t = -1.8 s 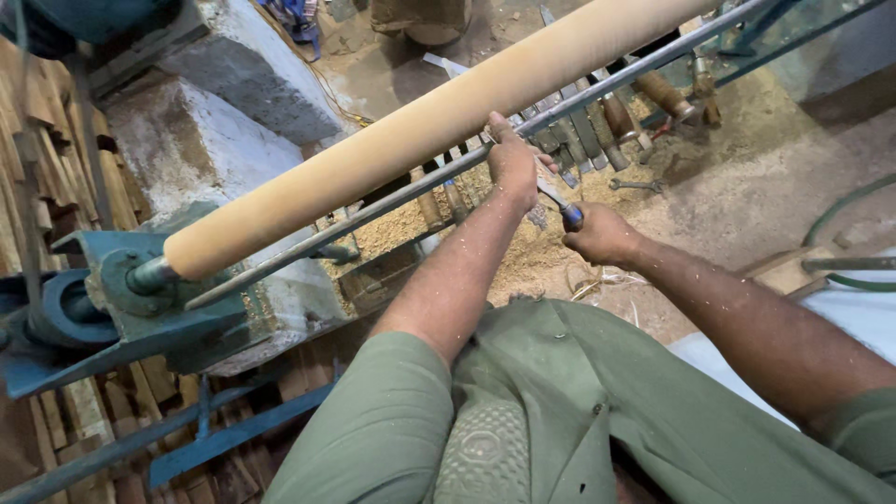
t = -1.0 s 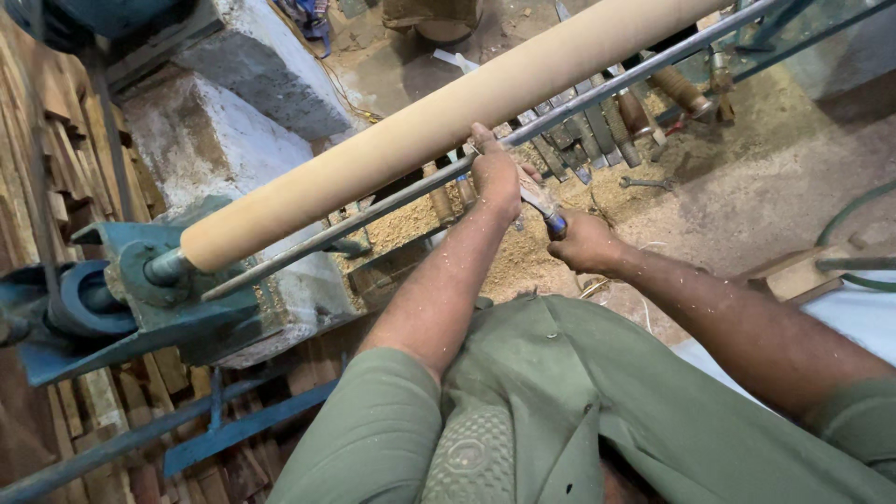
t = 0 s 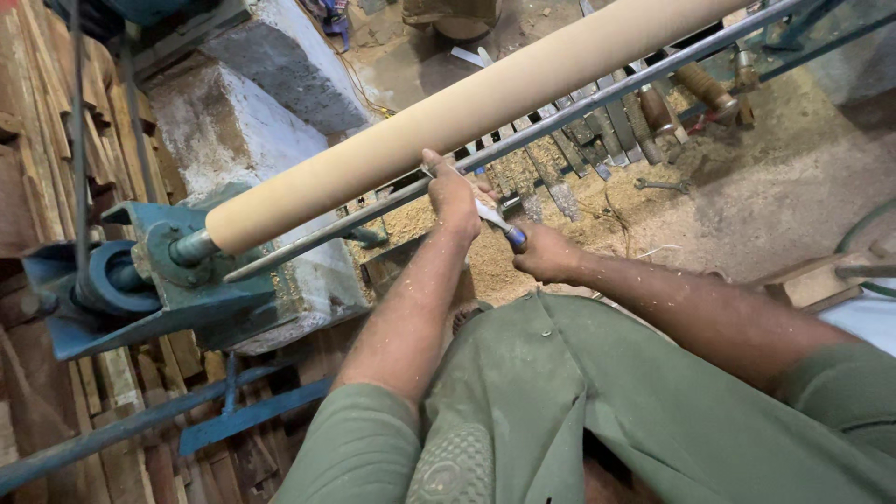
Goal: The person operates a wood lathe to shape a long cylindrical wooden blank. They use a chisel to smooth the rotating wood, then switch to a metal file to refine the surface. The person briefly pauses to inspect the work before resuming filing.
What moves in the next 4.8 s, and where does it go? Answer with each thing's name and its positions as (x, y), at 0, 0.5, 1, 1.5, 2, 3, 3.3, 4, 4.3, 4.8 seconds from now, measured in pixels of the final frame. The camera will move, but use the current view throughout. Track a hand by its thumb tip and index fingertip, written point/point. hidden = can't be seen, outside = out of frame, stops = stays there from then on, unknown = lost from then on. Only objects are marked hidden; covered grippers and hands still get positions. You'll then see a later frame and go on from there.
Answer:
flat chisel with blue handle: (504, 227) (543, 216) (565, 209) (579, 203) (590, 199) (600, 193) (590, 194) (539, 211) (563, 206) (583, 199)
left hand: (426, 151)/(463, 165) (469, 130)/(516, 162) (495, 118)/(539, 156) (510, 113)/(553, 148) (526, 107)/(565, 139) (536, 100)/(572, 138) (527, 104)/(565, 136) (465, 129)/(498, 150) (493, 119)/(525, 147) (518, 106)/(538, 127)
right hand: (520, 261)/(523, 252) (549, 254)/(556, 245) (571, 245)/(576, 238) (583, 242)/(591, 235) (593, 237)/(601, 231) (606, 231)/(612, 227) (595, 235)/(604, 228) (552, 248)/(558, 242) (570, 243)/(576, 237) (589, 237)/(595, 230)

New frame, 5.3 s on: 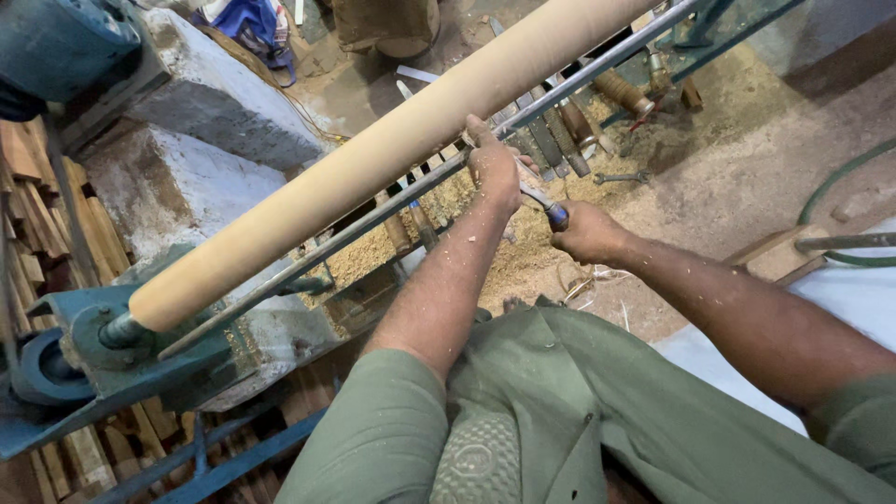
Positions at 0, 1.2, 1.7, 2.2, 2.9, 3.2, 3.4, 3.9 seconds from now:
flat chisel with blue handle: (546, 203) (633, 257) (684, 254) (557, 259) (523, 225) (527, 216) (535, 211) (548, 203)
left hand: (470, 117)/(513, 149) (517, 222)/(518, 245) (455, 249)/(467, 252) (513, 214)/(520, 230) (446, 163)/(493, 179) (444, 151)/(494, 171) (451, 145)/(501, 167) (466, 137)/(515, 161)
right hand: (554, 243)/(562, 236) (668, 269)/(666, 268) (704, 276)/(717, 268) (570, 294)/(574, 274) (525, 251)/(541, 250) (530, 243)/(547, 242) (539, 238)/(556, 236) (552, 232)/(567, 228)

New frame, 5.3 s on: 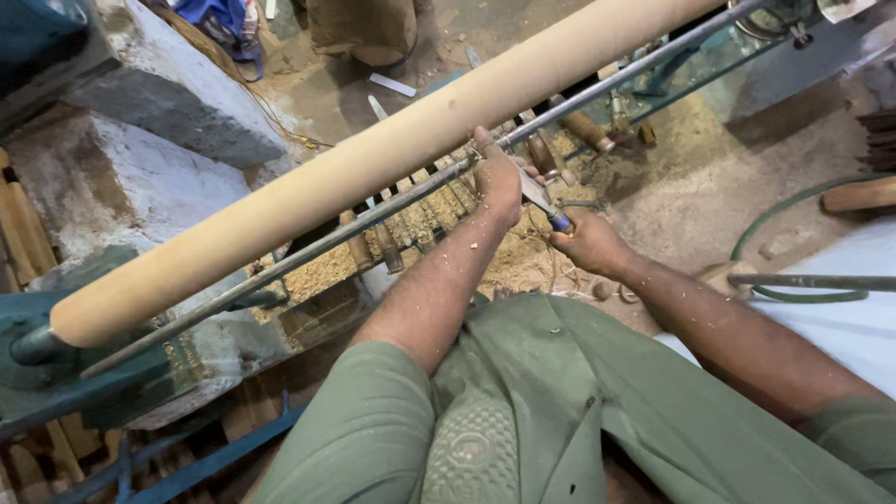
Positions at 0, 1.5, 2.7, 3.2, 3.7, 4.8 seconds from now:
flat chisel with blue handle: (547, 210) (553, 208) (525, 218) (496, 229) (457, 246) (516, 227)
left hand: (476, 129)/(521, 163) (484, 129)/(523, 161) (454, 140)/(496, 172) (418, 156)/(464, 182) (366, 182)/(419, 204) (446, 143)/(488, 178)
right hand: (548, 238)/(561, 232) (553, 237)/(567, 232) (526, 247)/(539, 240) (503, 258)/(516, 249) (468, 272)/(478, 265) (519, 255)/(532, 251)

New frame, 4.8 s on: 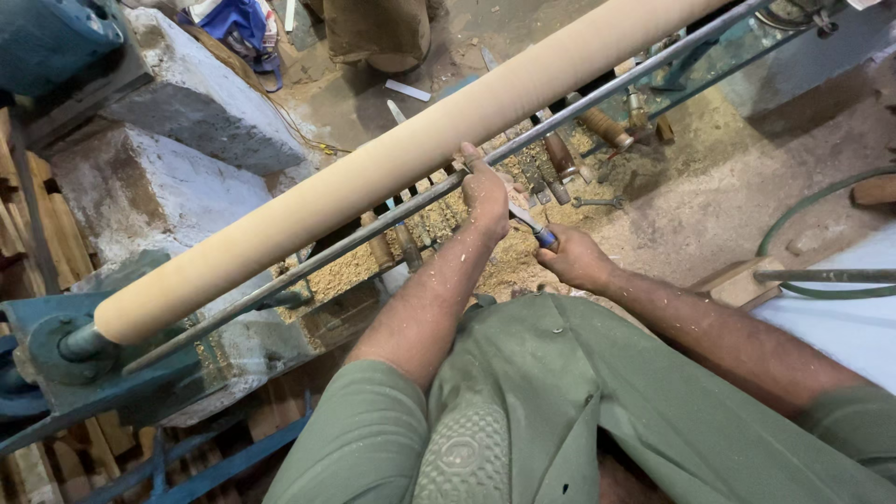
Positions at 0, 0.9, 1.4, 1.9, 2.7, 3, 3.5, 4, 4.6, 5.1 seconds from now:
flat chisel with blue handle: (533, 225) (553, 214) (561, 210) (571, 206) (586, 198) (591, 196) (627, 237) (586, 222) (577, 193) (594, 192)
left hand: (462, 144)/(505, 177) (483, 133)/(526, 168) (493, 124)/(534, 160) (507, 119)/(544, 152) (525, 110)/(561, 150) (530, 107)/(566, 145) (574, 187)/(570, 216) (540, 147)/(567, 177) (503, 116)/(545, 144) (525, 109)/(564, 142)
right hand: (537, 253)/(550, 250) (556, 243)/(565, 235) (566, 239)/(574, 232) (573, 235)/(584, 230) (589, 229)/(601, 223) (592, 225)/(605, 220) (643, 263)/(647, 249) (587, 258)/(592, 246) (574, 223)/(592, 218) (591, 220)/(604, 216)

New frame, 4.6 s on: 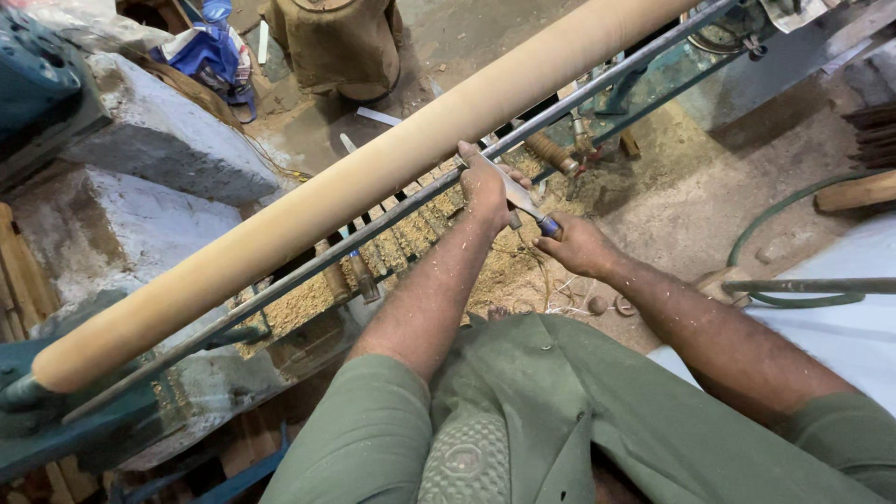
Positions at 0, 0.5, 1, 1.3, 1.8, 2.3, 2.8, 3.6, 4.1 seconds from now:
flat chisel with blue handle: (536, 214) (552, 212) (570, 205) (586, 198) (578, 199) (564, 207) (541, 217) (534, 223) (548, 216)
left hand: (459, 143)/(502, 168) (479, 136)/(520, 165) (502, 125)/(538, 157) (523, 113)/(558, 147) (510, 118)/(545, 149) (498, 125)/(530, 151) (468, 141)/(504, 164) (457, 149)/(498, 176) (476, 137)/(517, 168)
right hand: (536, 244)/(553, 237) (552, 240)/(566, 235) (570, 235)/(579, 225) (581, 227)/(594, 221) (581, 229)/(591, 226) (568, 235)/(577, 228) (544, 249)/(555, 241) (541, 252)/(545, 246) (553, 246)/(562, 240)

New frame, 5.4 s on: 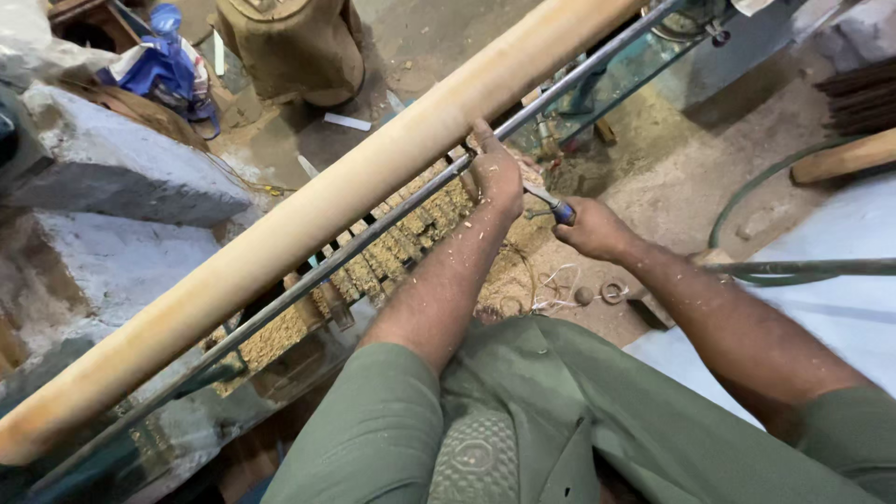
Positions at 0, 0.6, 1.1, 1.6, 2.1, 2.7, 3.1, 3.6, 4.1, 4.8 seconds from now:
flat chisel with blue handle: (550, 202) (569, 220) (537, 239) (478, 232) (496, 225) (517, 214) (528, 210) (538, 205) (537, 197) (569, 238)
left hand: (477, 124)/(521, 160) (521, 159)/(539, 199) (481, 184)/(509, 208) (397, 178)/(437, 192) (410, 161)/(451, 180) (439, 144)/(482, 168) (450, 137)/(491, 163) (459, 129)/(493, 149) (462, 123)/(500, 150) (527, 193)/(529, 216)
right hand: (557, 232)/(565, 224) (576, 247)/(583, 231) (542, 267)/(550, 248) (487, 265)/(490, 239) (504, 254)/(513, 241) (526, 241)/(533, 231) (536, 238)/(543, 227) (546, 231)/(552, 219) (546, 227)/(554, 214) (585, 259)/(591, 242)

